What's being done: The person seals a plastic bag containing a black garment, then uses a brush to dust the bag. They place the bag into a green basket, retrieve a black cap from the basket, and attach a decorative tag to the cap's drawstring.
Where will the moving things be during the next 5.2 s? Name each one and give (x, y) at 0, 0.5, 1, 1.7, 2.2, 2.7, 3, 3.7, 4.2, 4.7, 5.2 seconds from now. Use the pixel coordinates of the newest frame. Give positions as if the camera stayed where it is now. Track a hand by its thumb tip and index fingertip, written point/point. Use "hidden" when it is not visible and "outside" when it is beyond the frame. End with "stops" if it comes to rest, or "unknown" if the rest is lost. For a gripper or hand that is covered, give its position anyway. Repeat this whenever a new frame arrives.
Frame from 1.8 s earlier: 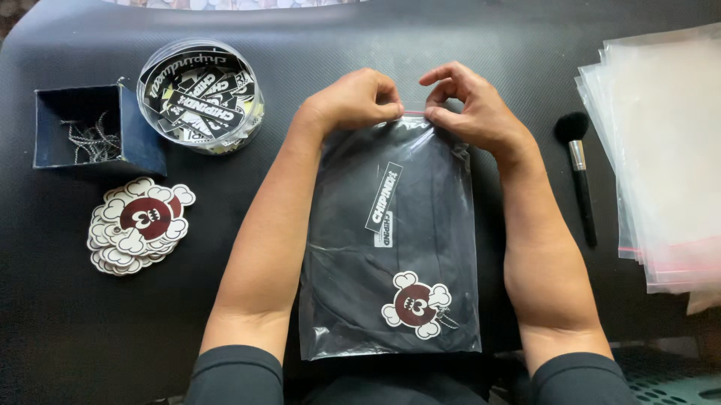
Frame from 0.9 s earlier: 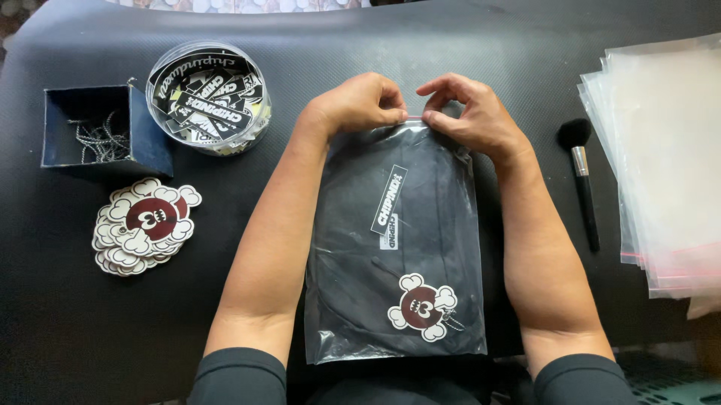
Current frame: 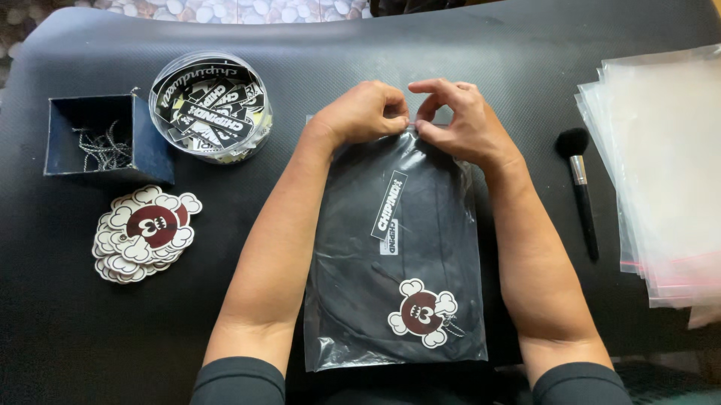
left hand: (407, 125)/(399, 124) (401, 127)/(393, 126) (393, 125)/(386, 124) (399, 124)/(390, 122) (376, 118)/(376, 123) (379, 116)/(378, 122) (382, 119)/(381, 122) (381, 119)/(381, 122) (383, 113)/(379, 121) (388, 115)/(390, 111) (394, 120)/(393, 122)
right hand: (419, 126)/(409, 90) (418, 128)/(409, 93) (420, 127)/(411, 94) (414, 127)/(403, 92) (418, 123)/(410, 99) (418, 123)/(411, 101) (417, 126)/(411, 106) (417, 124)/(411, 107) (421, 120)/(411, 102) stops

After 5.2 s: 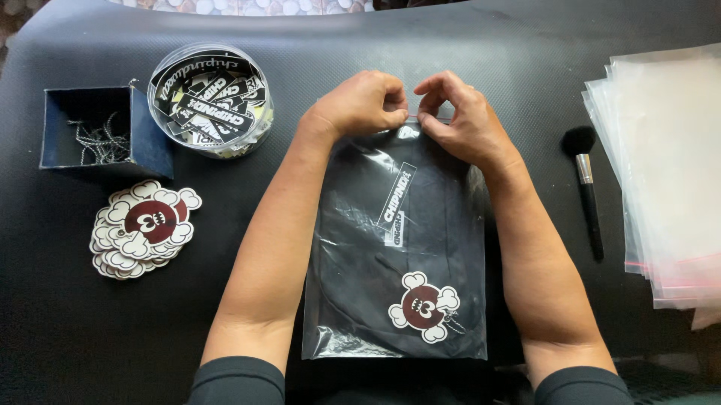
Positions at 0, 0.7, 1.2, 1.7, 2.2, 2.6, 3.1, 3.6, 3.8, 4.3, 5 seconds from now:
left hand: (398, 116)/(397, 117) (392, 112)/(388, 116) (398, 111)/(392, 114) (397, 114)/(395, 119) (382, 112)/(380, 114) (364, 103)/(361, 109) (367, 98)/(359, 106) (332, 94)/(343, 90) (334, 94)/(340, 88) (337, 93)/(337, 78) (345, 98)/(349, 98)

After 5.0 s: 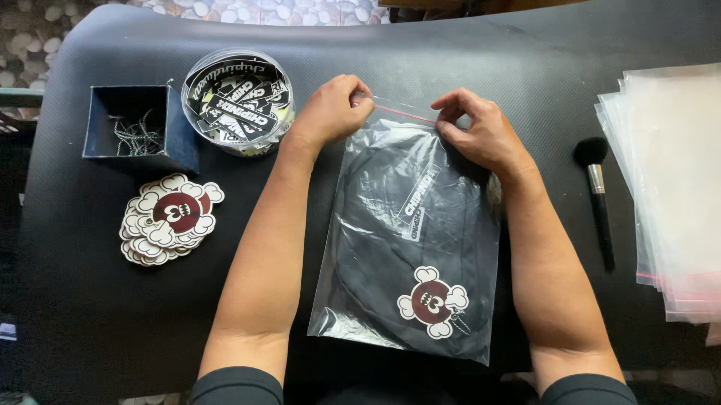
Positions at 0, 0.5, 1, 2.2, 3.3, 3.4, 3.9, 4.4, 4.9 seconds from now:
left hand: (363, 103)/(367, 103) (366, 107)/(362, 108) (365, 104)/(361, 107) (370, 106)/(369, 106) (378, 109)/(374, 112) (378, 108)/(374, 112) (375, 102)/(377, 95) (382, 113)/(377, 115) (376, 111)/(375, 110)

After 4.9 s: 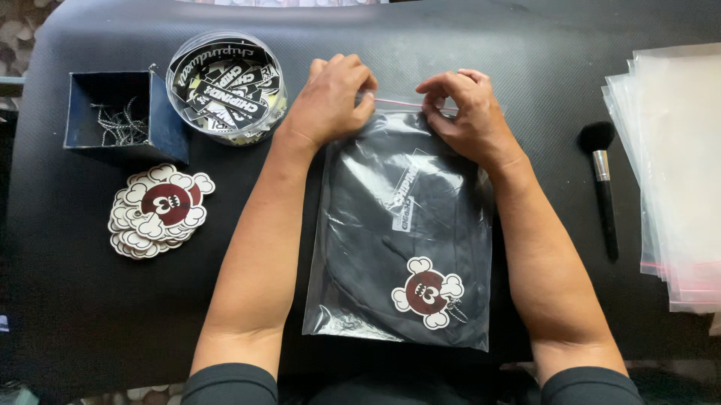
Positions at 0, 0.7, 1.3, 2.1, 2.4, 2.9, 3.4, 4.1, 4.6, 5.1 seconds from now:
left hand: (370, 96)/(370, 95) (383, 101)/(376, 101) (389, 99)/(384, 93) (389, 105)/(383, 98) (398, 100)/(391, 101) (398, 101)/(390, 102) (407, 104)/(402, 104) (399, 100)/(390, 103) (376, 96)/(369, 94) (369, 97)/(369, 82)
right hand: (427, 109)/(419, 92) (426, 109)/(420, 91) (425, 110)/(419, 91) (424, 109)/(418, 89) (424, 108)/(417, 90) (423, 107)/(416, 88) (421, 109)/(415, 91) (421, 107)/(416, 91) (437, 106)/(434, 77) (467, 95)/(461, 70)

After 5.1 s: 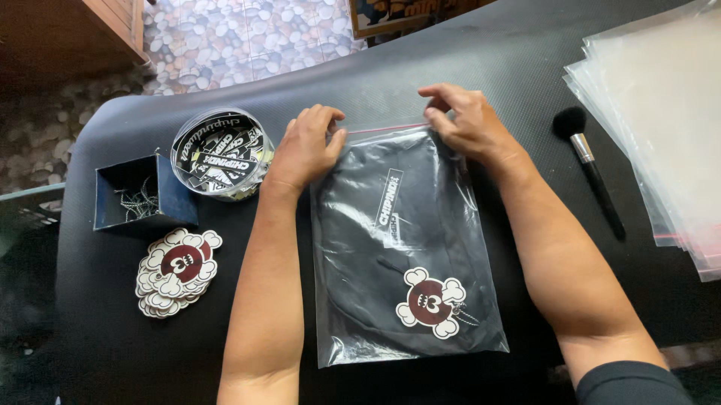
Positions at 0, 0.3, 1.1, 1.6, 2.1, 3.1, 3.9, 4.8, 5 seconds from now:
clear zip bag with black garment: (398, 237) (398, 238) (397, 223) (399, 221) (395, 224) (380, 229) (385, 226) stops
black makeup brush: (589, 170) (589, 170) (589, 170) (590, 170) (591, 171) (411, 169) (534, 230) (394, 158) (378, 138)
left hand: (345, 134)/(342, 122) (327, 137)/(331, 124) (315, 124)/(320, 112) (316, 131)/(322, 121) (343, 123)/(335, 122) (309, 104)/(310, 105) (357, 151)/(349, 145) (330, 120)/(321, 127) (324, 108)/(318, 126)
right hand: (431, 113)/(419, 93) (451, 123)/(435, 102) (475, 80)/(477, 56) (518, 104)/(529, 87) (601, 186)/(610, 190) (417, 186)/(413, 166) (588, 184)/(562, 215) (393, 165)/(391, 150) (375, 150)/(374, 134)

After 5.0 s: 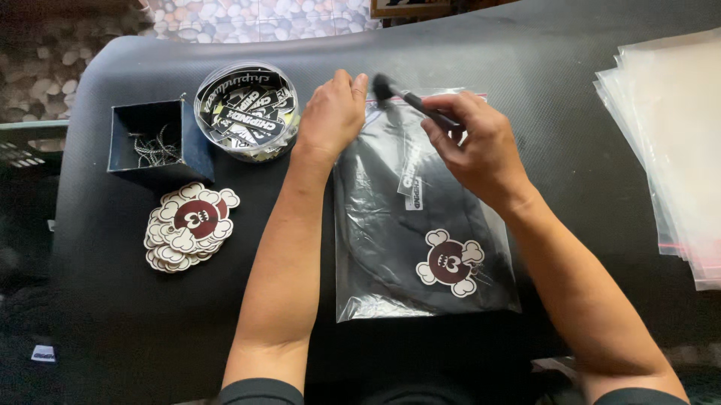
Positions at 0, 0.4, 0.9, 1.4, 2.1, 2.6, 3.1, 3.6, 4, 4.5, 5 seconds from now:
clear zip bag with black garment: (420, 202) (418, 200) (421, 197) (421, 199) (423, 203) (424, 202) (513, 162) (481, 193) (410, 203) (403, 208) (404, 197)
black makeup brush: (428, 111) (468, 155) (535, 252) (514, 257) (532, 178) (524, 167) (664, 124) (523, 187) (534, 144) (436, 205) (497, 213)
left hand: (362, 77)/(350, 95) (374, 91)/(355, 102) (375, 99)/(354, 103) (377, 106)/(358, 101) (375, 103)/(373, 95) (378, 96)/(378, 95) (407, 59)/(412, 42) (415, 63)/(424, 59) (384, 59)/(428, 67) (357, 60)/(438, 88) (353, 67)/(432, 92)
right hand: (423, 123)/(424, 107) (498, 140)/(491, 142) (577, 210)/(553, 233) (563, 239)/(534, 248) (505, 207)/(512, 199) (494, 200)/(509, 187) (622, 195)/(663, 187) (514, 310)/(525, 285) (549, 189)/(562, 148) (459, 231)/(456, 206) (518, 245)/(513, 234)

